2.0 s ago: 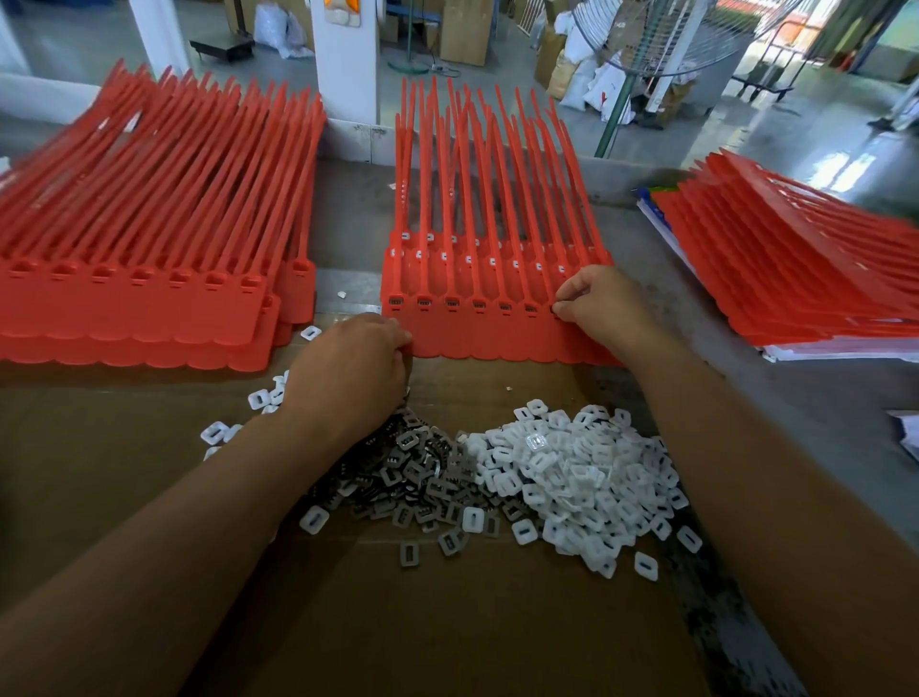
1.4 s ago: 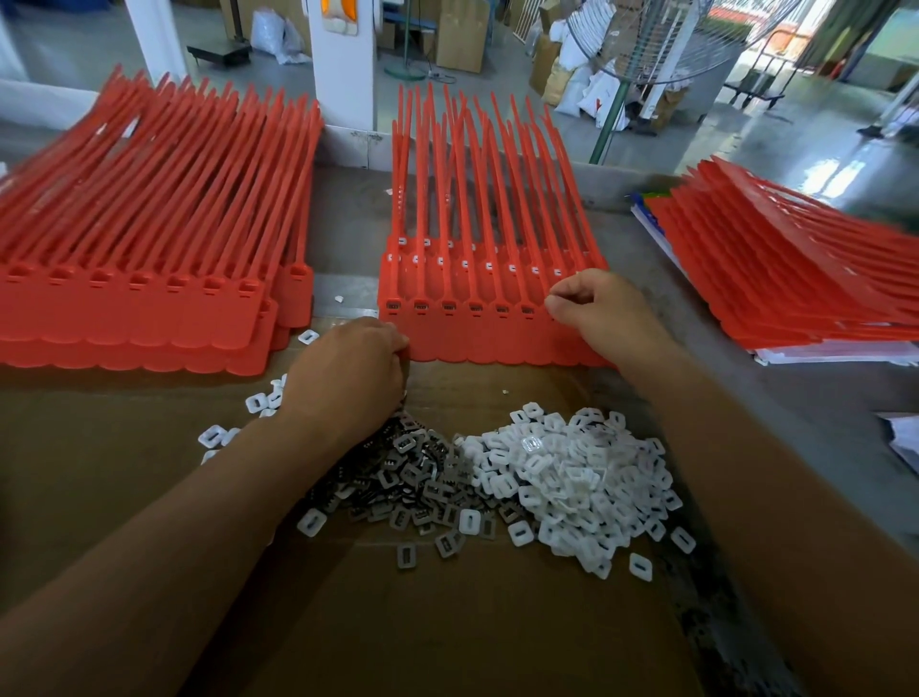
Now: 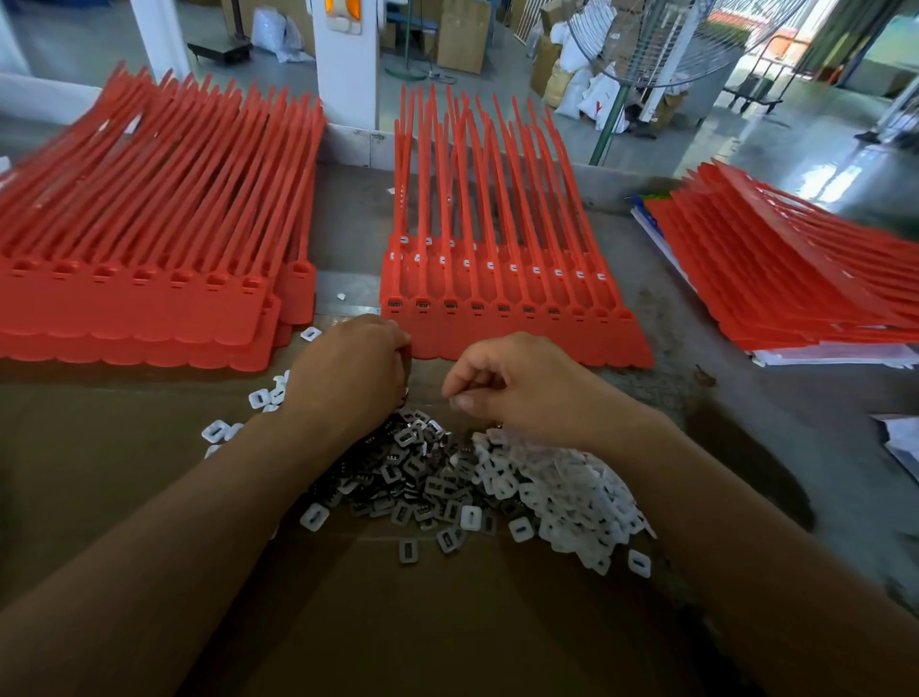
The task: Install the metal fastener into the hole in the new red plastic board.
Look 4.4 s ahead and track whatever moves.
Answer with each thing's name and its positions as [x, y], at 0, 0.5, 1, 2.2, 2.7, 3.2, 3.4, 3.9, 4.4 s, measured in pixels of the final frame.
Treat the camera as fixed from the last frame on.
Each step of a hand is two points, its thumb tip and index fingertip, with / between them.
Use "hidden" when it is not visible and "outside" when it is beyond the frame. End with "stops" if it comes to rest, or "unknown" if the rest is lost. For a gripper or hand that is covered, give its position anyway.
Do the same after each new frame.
small metal fastener: [452, 401] [547, 323] [580, 301] [577, 312] stops
right hand: [447, 398]/[436, 399] [543, 321]/[537, 322] [579, 298]/[574, 297] [579, 307]/[566, 308] [575, 314]/[572, 304] [586, 298]/[581, 287] [568, 296]/[561, 289] [428, 446]/[405, 411] [424, 427]/[439, 416]

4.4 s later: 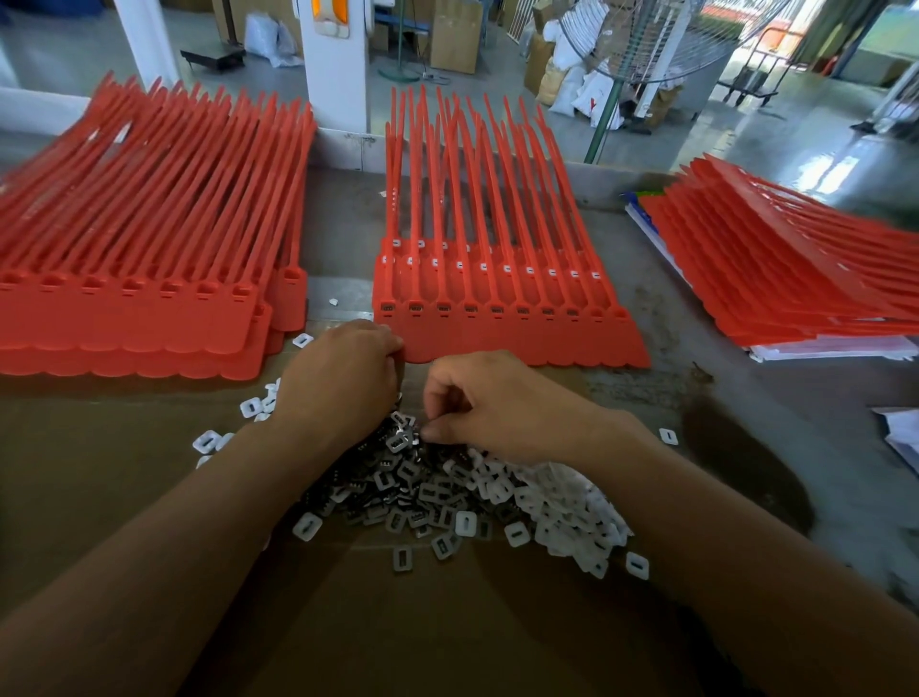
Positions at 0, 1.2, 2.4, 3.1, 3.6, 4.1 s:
small metal fastener: [422, 427] [594, 307] stops
right hand: [412, 432]/[426, 421] [596, 301]/[585, 303] [588, 315]/[592, 300] [626, 301]/[614, 286] [515, 333]/[512, 333] [432, 423]/[412, 411]

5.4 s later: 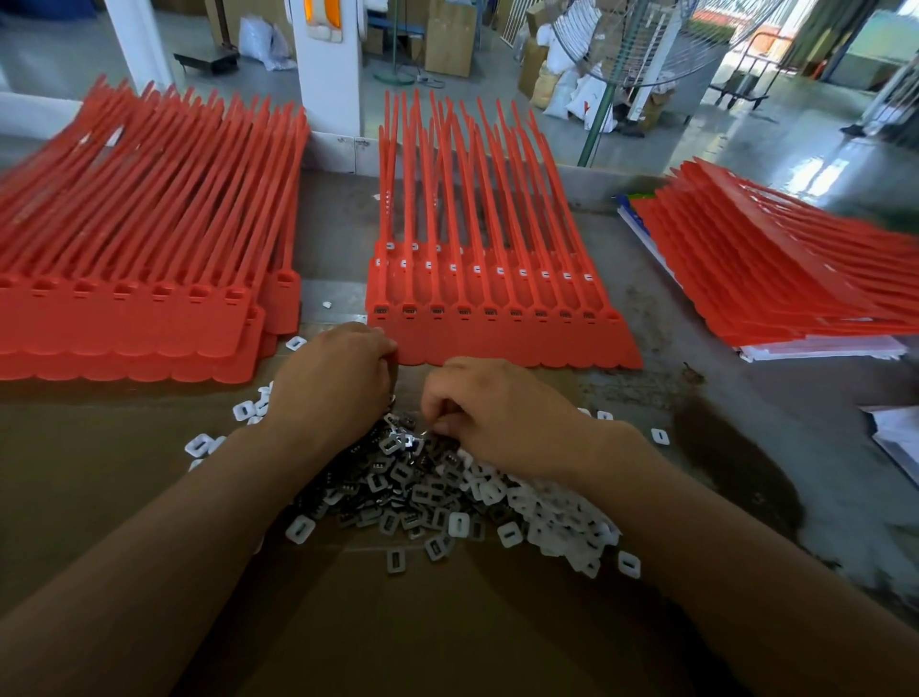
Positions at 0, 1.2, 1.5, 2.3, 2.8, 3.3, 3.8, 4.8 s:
small metal fastener: [427, 430] [622, 304] [614, 313] [608, 316] [609, 314] [609, 314] [609, 314] hidden
white plastic fastener: hidden hidden hidden hidden hidden hidden [509, 416] [439, 314]
right hand: [431, 417]/[423, 419] [624, 303]/[613, 302] [619, 311]/[604, 312] [607, 317]/[612, 302] [615, 316]/[611, 305] [532, 374]/[522, 363] [511, 414]/[501, 408] [440, 300]/[427, 306]

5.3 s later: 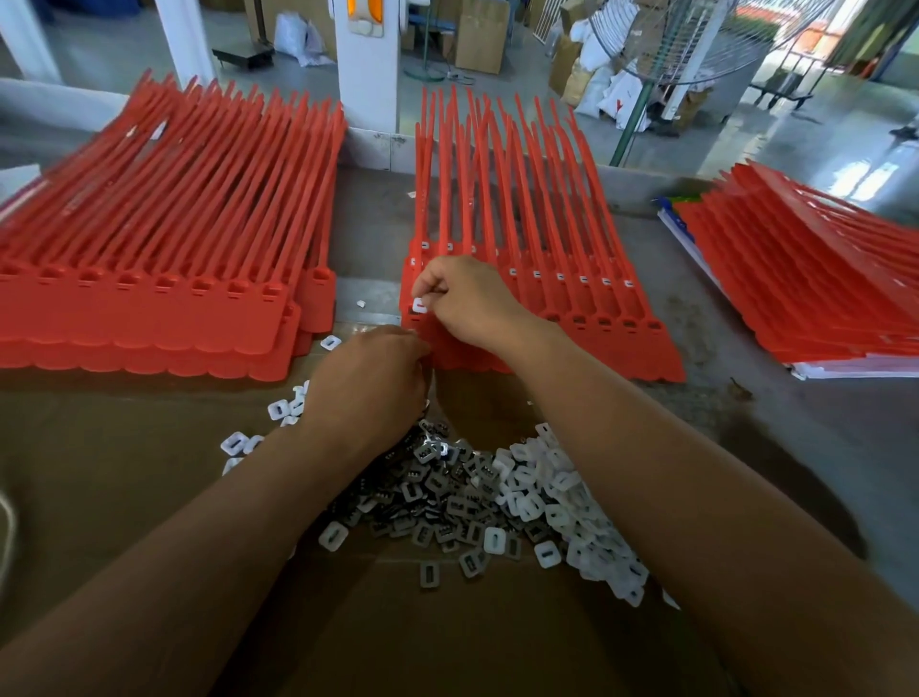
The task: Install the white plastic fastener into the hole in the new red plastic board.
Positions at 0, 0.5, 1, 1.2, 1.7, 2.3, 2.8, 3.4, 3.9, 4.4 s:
white plastic fastener: hidden hidden hidden hidden hidden hidden hidden [548, 437] [543, 382] [488, 321]
right hand: [427, 293]/[409, 297] [414, 304]/[408, 305] [436, 306]/[404, 297] [436, 308]/[403, 304] [443, 321]/[408, 300] [434, 315]/[412, 304] [476, 337]/[453, 321] [542, 440]/[530, 428] [531, 385]/[528, 386] [483, 321]/[471, 311]

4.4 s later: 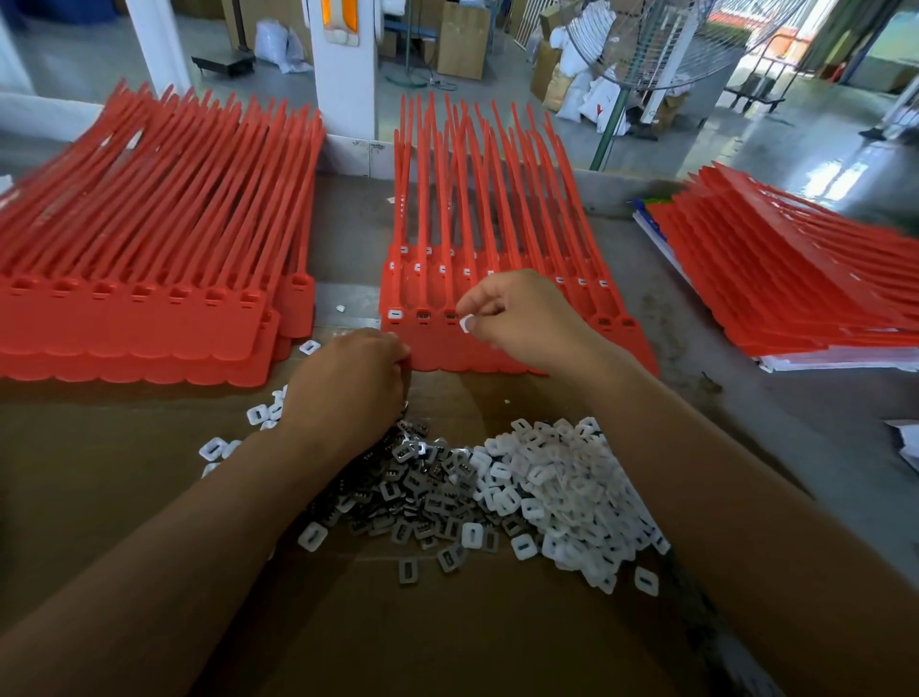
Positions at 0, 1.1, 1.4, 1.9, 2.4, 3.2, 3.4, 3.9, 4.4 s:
white plastic fastener: [467, 323] [422, 313] stops
white plastic fastener: hidden hidden hidden hidden hidden [516, 426] [518, 429] [515, 395] [468, 302]
right hand: [462, 323]/[450, 314] [421, 309]/[413, 309] [413, 315]/[430, 299] [407, 311]/[442, 280] [440, 306]/[439, 306] [510, 432]/[497, 420] [511, 432]/[504, 425] [504, 394]/[499, 389] [468, 296]/[464, 299]

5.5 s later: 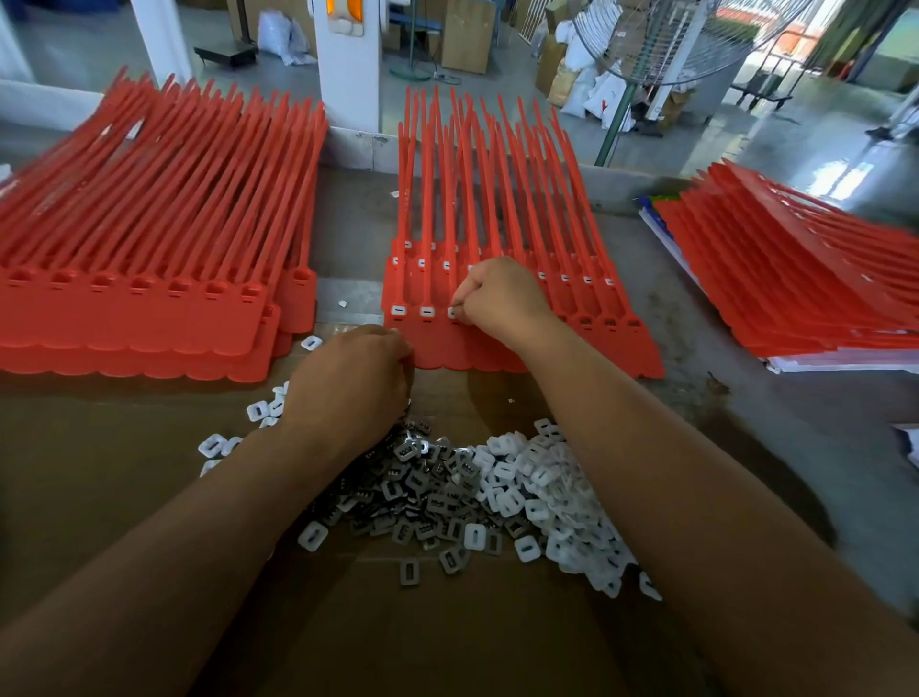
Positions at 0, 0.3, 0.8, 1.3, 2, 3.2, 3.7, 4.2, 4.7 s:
white plastic fastener: hidden hidden hidden hidden [540, 431] [491, 304] [479, 313] stops
right hand: [458, 303]/[454, 302] [454, 310]/[457, 302] [458, 308]/[457, 307] [501, 370]/[497, 362] [524, 425]/[531, 421] [489, 298]/[482, 297] [477, 307]/[469, 313] [475, 311]/[473, 308] [474, 312]/[495, 298]

